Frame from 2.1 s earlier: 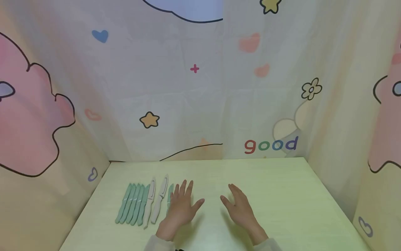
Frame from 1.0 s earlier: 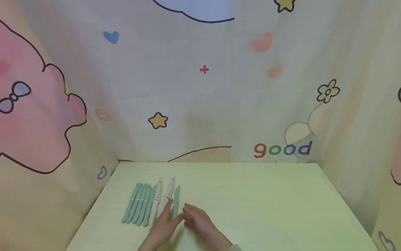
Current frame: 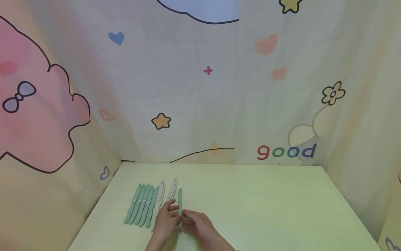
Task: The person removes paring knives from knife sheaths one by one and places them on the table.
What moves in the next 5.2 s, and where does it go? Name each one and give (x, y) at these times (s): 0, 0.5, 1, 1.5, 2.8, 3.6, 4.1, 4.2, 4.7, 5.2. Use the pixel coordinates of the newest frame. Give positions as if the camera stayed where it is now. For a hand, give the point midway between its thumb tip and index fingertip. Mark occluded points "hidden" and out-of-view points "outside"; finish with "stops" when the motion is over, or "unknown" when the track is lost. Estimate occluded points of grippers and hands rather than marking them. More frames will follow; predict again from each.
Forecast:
mint green paring knife: (180, 211) (183, 209) (193, 212) (200, 211) (216, 213) (226, 215) stops
mint green knife sheath: (180, 197) (182, 194) (193, 193) (199, 192) (216, 193) (225, 196) stops
left hand: (181, 203) (184, 203) (195, 204) (202, 205) (217, 206) (226, 209) stops
right hand: (186, 207) (191, 204) (196, 206) (201, 205) (217, 206) (226, 209) stops

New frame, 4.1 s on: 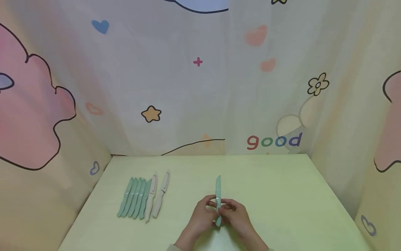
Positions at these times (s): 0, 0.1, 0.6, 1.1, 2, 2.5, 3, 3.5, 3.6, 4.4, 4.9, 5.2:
mint green paring knife: (219, 204) (219, 204) (218, 205) (218, 205) (216, 210) (217, 210) (217, 212) (217, 213) (217, 213) (217, 217) (216, 222) (219, 220)
mint green knife sheath: (218, 186) (219, 186) (218, 187) (218, 186) (216, 190) (215, 189) (215, 192) (216, 192) (216, 192) (213, 188) (209, 183) (208, 184)
left hand: (219, 199) (219, 200) (219, 200) (218, 200) (215, 186) (216, 185) (216, 188) (215, 188) (215, 188) (214, 185) (210, 180) (209, 181)
right hand: (219, 199) (219, 199) (219, 200) (219, 200) (217, 203) (217, 204) (217, 207) (217, 208) (216, 208) (217, 213) (216, 218) (218, 216)

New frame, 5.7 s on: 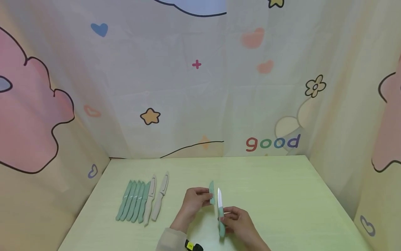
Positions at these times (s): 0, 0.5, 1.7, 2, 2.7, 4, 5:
mint green paring knife: (221, 212) (223, 204) (227, 196) (228, 195) (232, 190) (229, 180) (229, 180)
mint green knife sheath: (212, 192) (216, 197) (222, 199) (223, 197) (225, 191) (225, 183) (225, 182)
left hand: (212, 188) (216, 192) (221, 194) (223, 191) (225, 188) (222, 180) (223, 178)
right hand: (220, 208) (223, 200) (226, 193) (227, 194) (232, 189) (230, 180) (231, 179)

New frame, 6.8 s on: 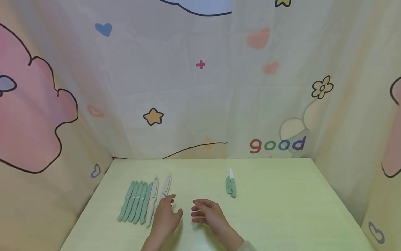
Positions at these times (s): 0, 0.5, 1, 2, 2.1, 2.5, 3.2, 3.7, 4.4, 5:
white paring knife: (164, 196) (164, 196) (163, 199) (167, 199) (168, 199) (169, 200) (175, 198) (189, 203) (205, 204) (217, 208)
white knife sheath: (167, 184) (167, 184) (167, 184) (170, 185) (171, 185) (172, 185) (174, 182) (187, 184) (204, 185) (216, 188)
left hand: (181, 197) (166, 198) (164, 199) (166, 197) (166, 196) (168, 196) (178, 196) (192, 199) (207, 202) (218, 206)
right hand: (196, 197) (183, 198) (174, 202) (176, 201) (176, 200) (177, 199) (186, 196) (192, 198) (205, 201) (216, 205)

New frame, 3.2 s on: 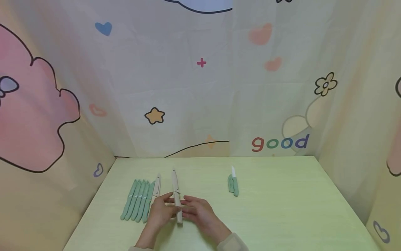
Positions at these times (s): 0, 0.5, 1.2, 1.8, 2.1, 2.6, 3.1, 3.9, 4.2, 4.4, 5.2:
white paring knife: (177, 197) (191, 202) (207, 203) (219, 207) (221, 208) (222, 209) stops
white knife sheath: (175, 181) (189, 183) (206, 184) (218, 187) (221, 188) stops
left hand: (180, 195) (194, 198) (209, 201) (220, 205) (222, 206) (223, 206) (223, 206) (219, 189) (222, 188) stops
right hand: (187, 195) (194, 197) (207, 200) (218, 204) (220, 205) (221, 205) (221, 206) (221, 208) stops

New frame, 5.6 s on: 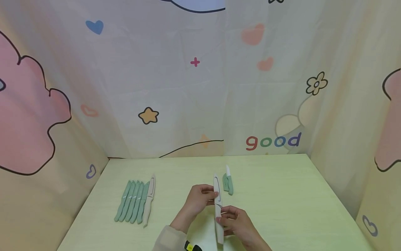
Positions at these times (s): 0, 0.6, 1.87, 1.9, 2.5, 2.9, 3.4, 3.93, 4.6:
white paring knife: (218, 210) (218, 211) (218, 214) (218, 214) (217, 219) (216, 222) (216, 225) (216, 227) (216, 229)
white knife sheath: (217, 189) (217, 190) (216, 188) (216, 188) (214, 186) (212, 185) (210, 184) (206, 180) (203, 179)
left hand: (218, 187) (217, 188) (216, 185) (216, 185) (214, 183) (213, 182) (212, 181) (208, 178) (204, 177)
right hand: (217, 209) (217, 210) (216, 212) (216, 213) (215, 217) (215, 222) (215, 226) (215, 228) (216, 229)

